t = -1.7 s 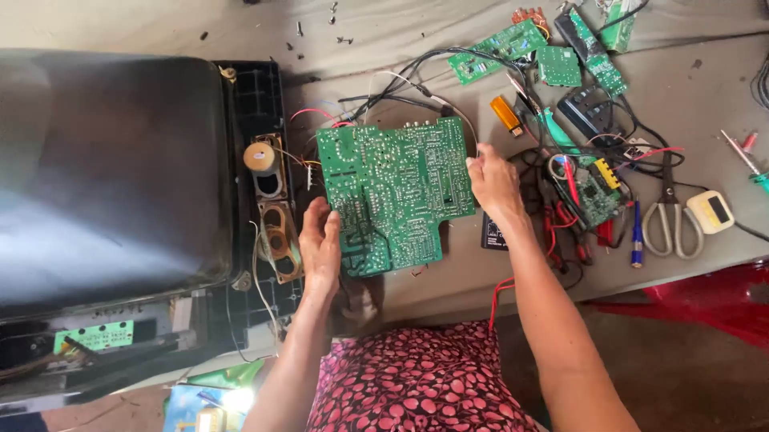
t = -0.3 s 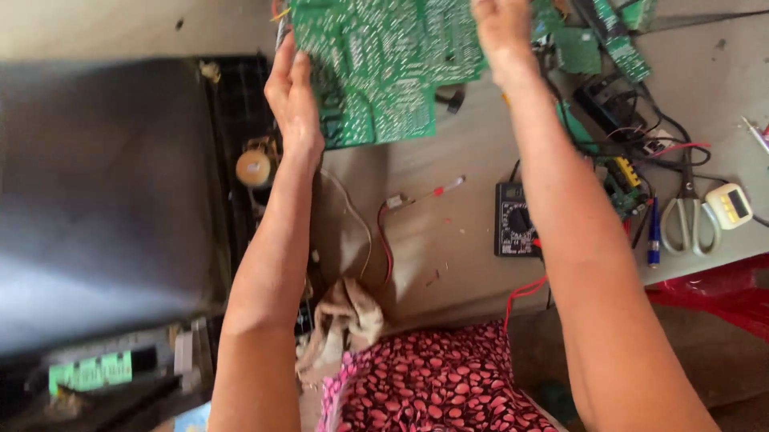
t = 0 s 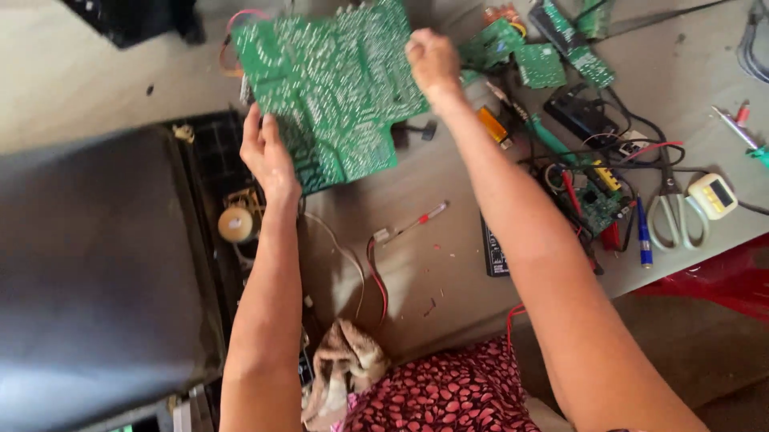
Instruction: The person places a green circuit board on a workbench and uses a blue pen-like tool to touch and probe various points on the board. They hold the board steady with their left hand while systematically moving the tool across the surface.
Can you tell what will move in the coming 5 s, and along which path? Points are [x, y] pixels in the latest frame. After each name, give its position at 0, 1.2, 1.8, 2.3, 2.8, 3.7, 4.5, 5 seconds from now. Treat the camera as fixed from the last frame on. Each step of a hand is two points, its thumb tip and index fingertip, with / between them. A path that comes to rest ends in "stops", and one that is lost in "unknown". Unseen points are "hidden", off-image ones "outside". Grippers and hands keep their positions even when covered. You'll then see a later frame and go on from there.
large green circuit board: [330, 94] [324, 98] [324, 99] [320, 100] [335, 152] stops
narrow green circuit board: [487, 48] [463, 50] [463, 43] [479, 2] [427, 127] [328, 375] [386, 321] [418, 289]
small screwdriver with red and clear handle: [423, 220] [423, 220] [423, 220] [423, 220] [423, 220] [446, 230] [483, 250] [465, 251]
left hand: [267, 119]/[255, 107] [263, 128]/[258, 116] [262, 129]/[257, 121] [262, 129]/[258, 122] [309, 168]/[328, 144] [297, 283]/[296, 269] [355, 258]/[355, 255] [349, 254]/[344, 247]
right hand: [412, 44]/[408, 37] [502, 21]/[504, 22] outside outside [476, 69]/[483, 61] [455, 232]/[455, 228] [511, 243]/[498, 233] [478, 250]/[483, 245]

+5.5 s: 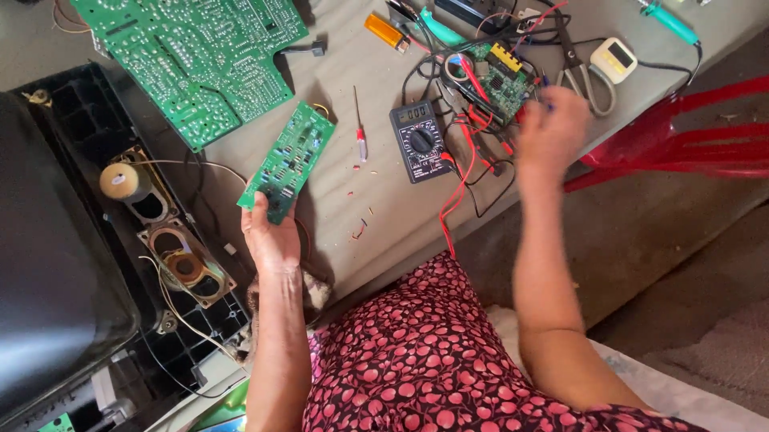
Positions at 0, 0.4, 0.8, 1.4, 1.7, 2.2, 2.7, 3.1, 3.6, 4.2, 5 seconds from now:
narrow green circuit board: [288, 161] [289, 164] [293, 172] [291, 177] [300, 178] [300, 176] [302, 174] [303, 175] [301, 171] [315, 170] [310, 169]
blue pen-like tool: [544, 101] [580, 98] [498, 97] [366, 130] [369, 147] [349, 158] [345, 159] [348, 159] [362, 148] [341, 150] [333, 142]
left hand: [257, 190]/[255, 186] [260, 194]/[257, 182] [263, 199]/[264, 188] [256, 193]/[262, 183] [264, 191]/[272, 184] [267, 194]/[271, 179] [270, 193]/[273, 175] [270, 193]/[272, 175] [274, 185]/[252, 172] [305, 213]/[272, 173] [305, 205]/[270, 163]
right hand: [527, 113]/[536, 100] [586, 130]/[592, 124] [516, 109]/[518, 96] [372, 129]/[371, 120] [365, 141]/[369, 126] [339, 161]/[335, 157] [340, 157]/[337, 151] [342, 155]/[338, 150] [354, 147]/[352, 142] [332, 154]/[327, 149] [317, 151]/[315, 147]

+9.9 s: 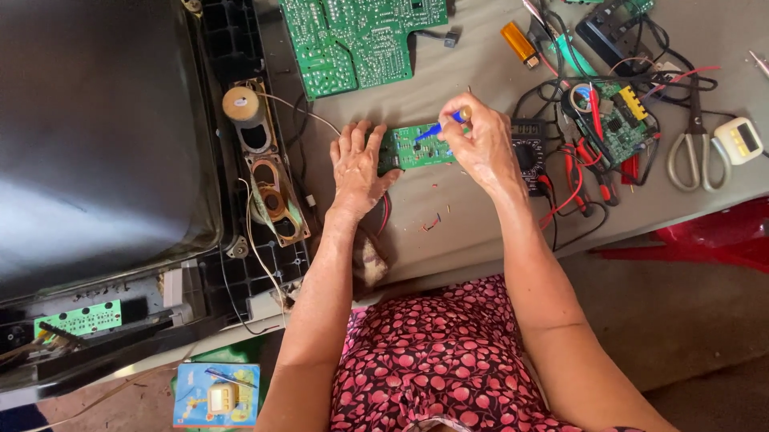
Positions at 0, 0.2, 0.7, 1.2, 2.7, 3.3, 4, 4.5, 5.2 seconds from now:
blue pen-like tool: [440, 127] [443, 125] [447, 120] [447, 120] [462, 120] [464, 117] [478, 122] [478, 124] [471, 129]
right hand: [448, 123]/[442, 118] [447, 124]/[441, 119] [449, 120]/[446, 113] [452, 122]/[446, 115] [466, 120]/[463, 113] [467, 117]/[463, 111] [485, 117]/[482, 113] stops

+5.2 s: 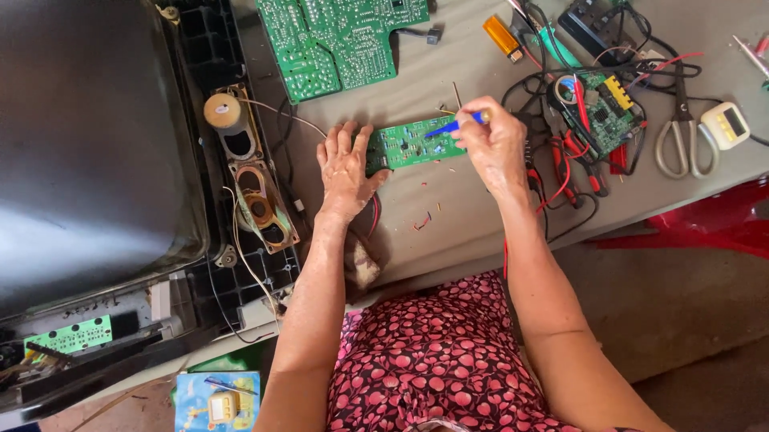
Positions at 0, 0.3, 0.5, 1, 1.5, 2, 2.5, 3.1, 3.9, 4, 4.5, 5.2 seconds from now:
blue pen-like tool: [455, 126] [455, 123] [455, 124] [446, 127] [449, 128] [450, 127] [464, 121] [468, 115] [489, 110] [483, 114] [476, 117] [477, 117]
right hand: [465, 117]/[462, 113] [463, 115]/[460, 111] [463, 117]/[460, 112] [455, 118]/[453, 114] [456, 125]/[453, 119] [457, 126]/[453, 120] [470, 116]/[465, 110] [476, 109]/[472, 105] [501, 97]/[495, 96] [496, 101]/[488, 100] [484, 110]/[477, 107] [486, 110]/[479, 105]

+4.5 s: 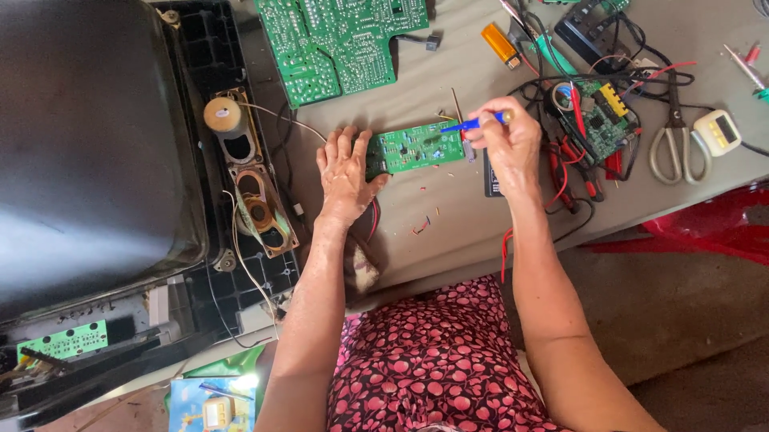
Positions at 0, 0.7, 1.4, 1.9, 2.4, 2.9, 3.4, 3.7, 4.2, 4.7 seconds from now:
blue pen-like tool: [476, 122] [477, 123] [470, 124] [473, 125] [475, 126] [471, 117] [475, 108] [495, 111] [484, 125] [487, 130]
right hand: [484, 116]/[477, 112] [486, 116]/[479, 111] [478, 118]/[472, 114] [481, 118]/[475, 114] [486, 117]/[481, 114] [482, 104]/[477, 100] [487, 88]/[481, 88] [505, 93]/[499, 91] [497, 113]/[493, 110] [498, 121]/[493, 118]

